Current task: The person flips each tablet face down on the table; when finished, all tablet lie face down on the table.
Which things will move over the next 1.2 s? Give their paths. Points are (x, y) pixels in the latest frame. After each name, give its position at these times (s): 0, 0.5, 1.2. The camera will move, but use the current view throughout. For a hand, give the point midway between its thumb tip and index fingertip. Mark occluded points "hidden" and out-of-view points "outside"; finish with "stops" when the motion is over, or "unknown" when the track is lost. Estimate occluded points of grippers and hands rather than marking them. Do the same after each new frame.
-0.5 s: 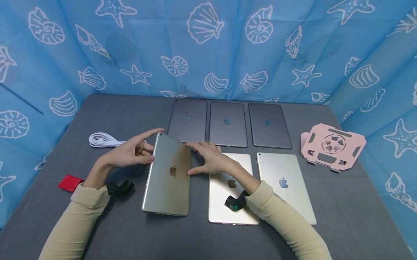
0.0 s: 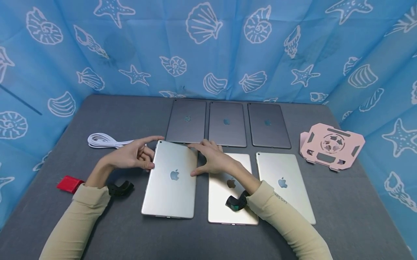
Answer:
silver tablet: (171, 178) (177, 181) (179, 181)
left hand: (163, 151) (169, 156) (174, 157)

